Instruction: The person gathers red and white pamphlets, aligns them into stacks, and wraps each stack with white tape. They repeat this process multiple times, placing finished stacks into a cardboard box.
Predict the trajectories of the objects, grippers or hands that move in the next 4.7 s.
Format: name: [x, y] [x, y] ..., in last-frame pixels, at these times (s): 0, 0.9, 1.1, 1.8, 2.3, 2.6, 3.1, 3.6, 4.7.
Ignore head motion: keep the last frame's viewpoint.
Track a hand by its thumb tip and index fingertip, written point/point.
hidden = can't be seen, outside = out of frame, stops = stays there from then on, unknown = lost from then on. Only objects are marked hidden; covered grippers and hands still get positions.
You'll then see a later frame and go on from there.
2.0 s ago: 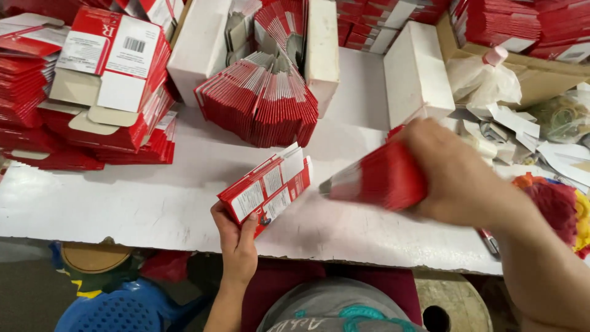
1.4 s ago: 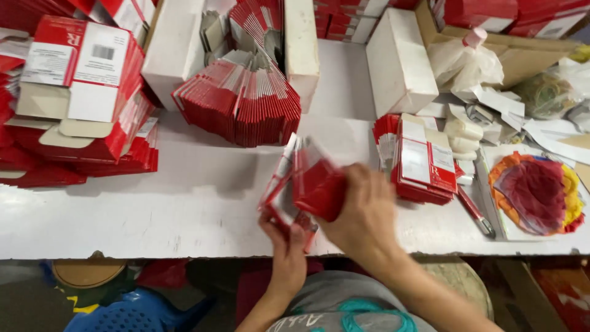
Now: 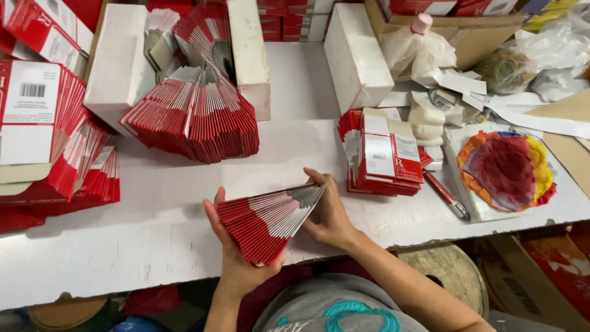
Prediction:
small bunch of red and white flat cartons: [265, 219] [264, 206] [262, 206] [265, 209] [268, 210] [269, 210] [271, 212] [271, 212] [255, 201]
left hand: [280, 254]/[201, 201] [276, 239]/[224, 187] [274, 241]/[222, 189] [281, 247]/[218, 190] [283, 247]/[217, 192] [282, 248]/[218, 191] [282, 246]/[217, 192] [282, 245]/[218, 190] [248, 219]/[230, 195]
right hand: [300, 215]/[307, 170] [298, 228]/[317, 175] [285, 235]/[289, 211] [277, 241]/[271, 244] [281, 245]/[270, 242] [283, 247]/[263, 232] [283, 248]/[269, 237] [281, 249]/[261, 226] [322, 238]/[295, 216]

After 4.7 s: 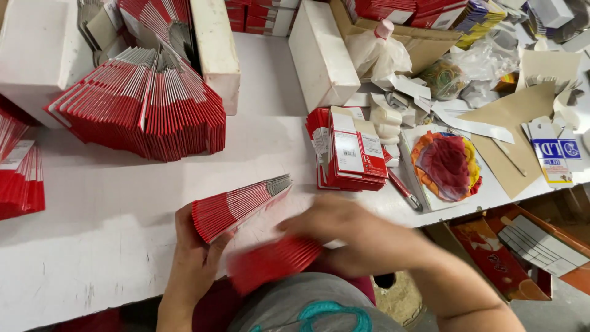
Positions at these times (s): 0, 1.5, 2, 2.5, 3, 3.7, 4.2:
small bunch of red and white flat cartons: [235, 207] [247, 210] [245, 217] [246, 215] [246, 217] [246, 213] [240, 210]
left hand: [229, 227]/[204, 200] [243, 239]/[196, 194] [241, 241]/[192, 195] [244, 243]/[204, 197] [244, 244]/[230, 211] [243, 242]/[227, 208] [236, 261]/[221, 210]
right hand: [321, 247]/[294, 225] [250, 234]/[245, 228] [253, 239]/[251, 239] [256, 242]/[237, 230] [256, 240]/[243, 234] [254, 246]/[230, 218] [248, 250]/[235, 224]

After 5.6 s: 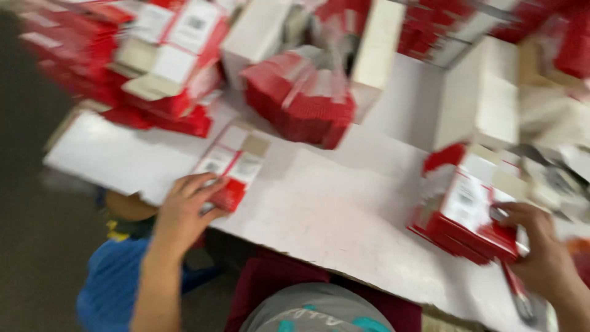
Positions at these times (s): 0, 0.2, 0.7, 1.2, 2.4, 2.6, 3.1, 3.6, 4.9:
thick crisscrossed stack of red and white flat cartons: [466, 203] [461, 204] [457, 194] [435, 194] [398, 225] [394, 227] [390, 231] [386, 217] [387, 218]
left hand: [222, 216]/[220, 184] [273, 217]/[268, 175] [465, 184]/[434, 161] [442, 188]/[417, 162] [387, 221]/[358, 189] [382, 221]/[356, 191] [377, 224]/[353, 193] [315, 163]/[330, 151] [333, 171]/[348, 169]
right hand: [495, 253]/[503, 222] [504, 244]/[485, 223] [507, 203]/[522, 193] [459, 184]/[478, 184] [411, 204]/[422, 189] [409, 203]/[422, 190] [410, 216]/[423, 183] [383, 239]/[366, 175] [476, 217]/[421, 191]

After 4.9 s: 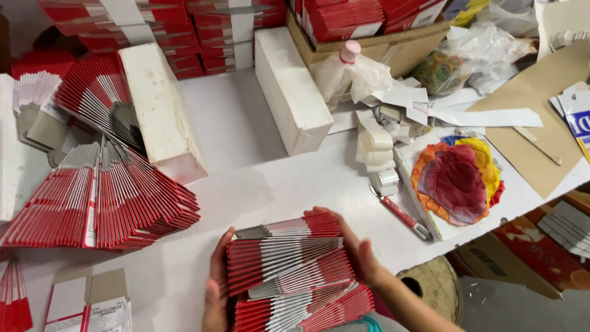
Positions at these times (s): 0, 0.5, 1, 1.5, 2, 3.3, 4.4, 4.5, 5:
thick crisscrossed stack of red and white flat cartons: [293, 275] [288, 266] [297, 274] [308, 277] [309, 277] [316, 273] stops
right hand: [366, 232]/[312, 212] [359, 252]/[324, 211] [380, 262]/[331, 214] [366, 240]/[334, 204] [348, 232]/[336, 203] [357, 232]/[339, 209] [368, 235]/[341, 210] stops

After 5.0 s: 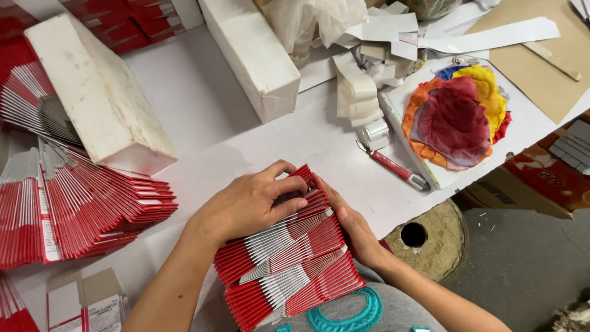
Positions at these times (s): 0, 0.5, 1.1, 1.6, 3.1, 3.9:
thick crisscrossed stack of red and white flat cartons: [286, 254] [287, 255] [287, 253] [287, 254] [277, 268] [248, 296]
left hand: [305, 204]/[302, 193] [307, 208]/[302, 193] [305, 203]/[302, 192] [302, 202]/[301, 193] [291, 204]/[303, 191] outside
right hand: [340, 208]/[318, 179] [340, 210]/[317, 181] [339, 211]/[316, 180] [339, 211]/[315, 182] [320, 331]/[272, 242] [282, 314]/[249, 246]

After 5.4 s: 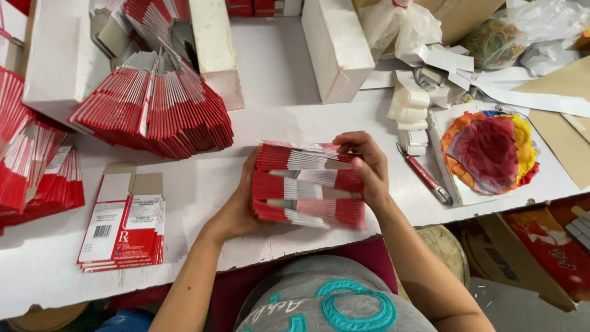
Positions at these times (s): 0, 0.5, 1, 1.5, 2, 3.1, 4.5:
thick crisscrossed stack of red and white flat cartons: [309, 186] [313, 186] [324, 190] [311, 178] [310, 183] [306, 179] [294, 178]
left hand: [283, 225]/[262, 147] [292, 226]/[261, 142] [310, 236]/[265, 155] [291, 225]/[259, 165] [290, 225]/[260, 165] [288, 225]/[257, 162] [301, 226]/[271, 159]
right hand: [352, 159]/[341, 141] [381, 154]/[355, 142] [398, 175]/[363, 140] [391, 151]/[352, 117] [368, 145]/[326, 141] [356, 197]/[319, 192] [310, 218]/[313, 150]

